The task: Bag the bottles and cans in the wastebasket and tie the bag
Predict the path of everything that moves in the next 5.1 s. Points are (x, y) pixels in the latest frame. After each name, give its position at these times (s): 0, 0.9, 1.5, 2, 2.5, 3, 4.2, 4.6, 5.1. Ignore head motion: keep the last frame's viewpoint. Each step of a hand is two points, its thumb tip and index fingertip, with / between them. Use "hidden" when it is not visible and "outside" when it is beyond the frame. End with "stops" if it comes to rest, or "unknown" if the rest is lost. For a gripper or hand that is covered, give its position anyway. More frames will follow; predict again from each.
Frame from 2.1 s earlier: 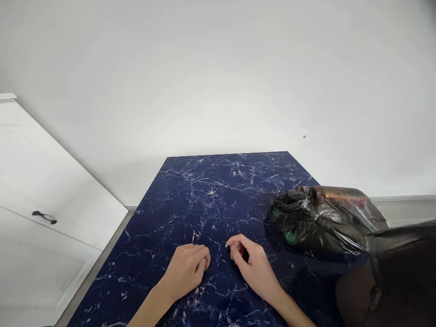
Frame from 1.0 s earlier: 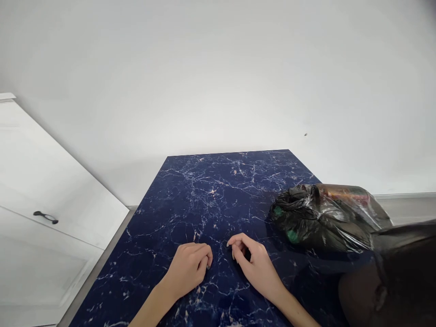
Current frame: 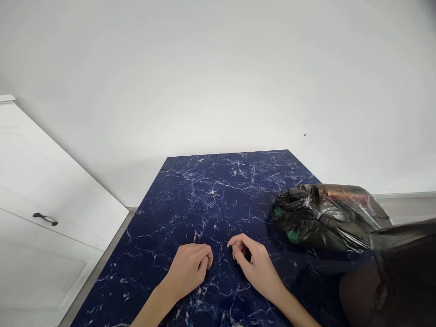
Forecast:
black plastic bag: (328, 218) (328, 218) (328, 218) (328, 218) (328, 218) (328, 218) (277, 225) (248, 230) (240, 232)
left hand: (204, 252)/(207, 268) (203, 251)/(207, 268) (204, 251)/(207, 267) (204, 251)/(207, 268) (203, 251)/(207, 268) (203, 252)/(207, 267) (205, 248)/(210, 253) (203, 247)/(204, 241) (181, 223)/(187, 222)
right hand: (233, 244)/(229, 250) (233, 244)/(229, 249) (234, 245)/(229, 250) (234, 244)/(229, 249) (244, 238)/(239, 232) (268, 225)/(278, 204) (230, 265)/(224, 231) (217, 315)/(201, 261) (227, 285)/(236, 241)

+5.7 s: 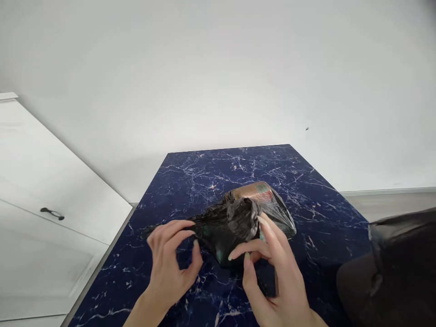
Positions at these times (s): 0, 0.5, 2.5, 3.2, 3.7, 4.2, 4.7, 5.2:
black plastic bag: (238, 224) (231, 232) (229, 251) (214, 257) (212, 256) (214, 253) (216, 263) (217, 261)
clear water bottle with teal cap: hidden (225, 258) hidden (106, 222) (116, 222) (110, 224) stops
left hand: (193, 238)/(191, 231) (218, 277)/(224, 285) unknown
right hand: (252, 257)/(261, 221) (237, 232)/(238, 195) (244, 243)/(211, 218) (239, 259)/(200, 229) (231, 259)/(204, 244) (224, 265)/(203, 232) (229, 241)/(214, 218) (227, 246)/(206, 220)

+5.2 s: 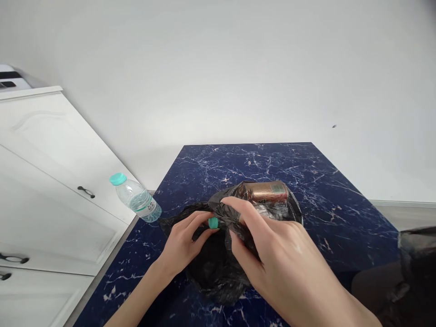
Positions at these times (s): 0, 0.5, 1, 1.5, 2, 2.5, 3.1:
black plastic bag: (232, 236) (236, 239) (225, 242) (224, 242) (224, 240) (234, 249) (253, 256)
clear water bottle with teal cap: (220, 223) (182, 237) (142, 233) (111, 230) (115, 226) (110, 228) (110, 228)
orange soda can: hidden hidden hidden hidden hidden (242, 224) (256, 224)
left hand: (211, 228)/(215, 217) (142, 255)/(141, 240) unknown
right hand: (239, 228)/(221, 203) (247, 218)/(235, 188) (246, 221)/(234, 191) (246, 220)/(233, 192) (249, 224)/(237, 193) (261, 226)/(251, 191) (287, 242)/(272, 193)

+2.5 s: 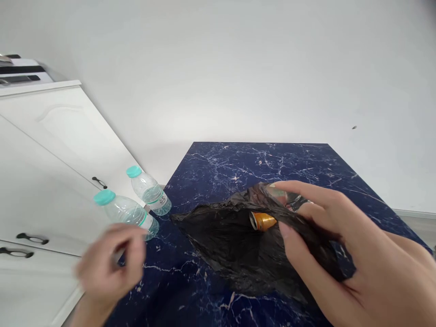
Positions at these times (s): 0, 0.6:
black plastic bag: (255, 245) (279, 254)
left hand: (160, 234)/(168, 235) (267, 234)/(262, 220)
right hand: (285, 225)/(275, 188) (318, 243)/(303, 190)

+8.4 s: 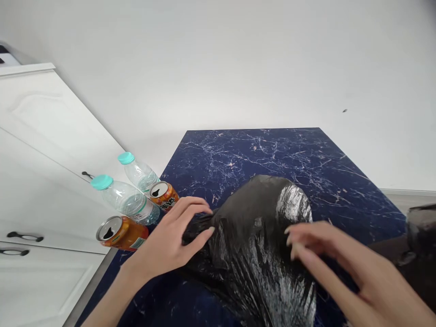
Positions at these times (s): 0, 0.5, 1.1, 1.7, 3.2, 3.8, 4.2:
black plastic bag: (255, 250) (248, 252) (248, 252) (261, 243) (246, 230) (247, 226) (256, 228)
left hand: (207, 229)/(212, 215) (226, 232)/(225, 228) (247, 258)/(248, 219) (252, 259)/(261, 237) unknown
right hand: (294, 254)/(286, 235) (272, 235)/(269, 212) (253, 218)/(254, 194) (275, 210)/(279, 192) (294, 285)/(285, 242) (298, 239)/(293, 241) (298, 250)/(299, 226)

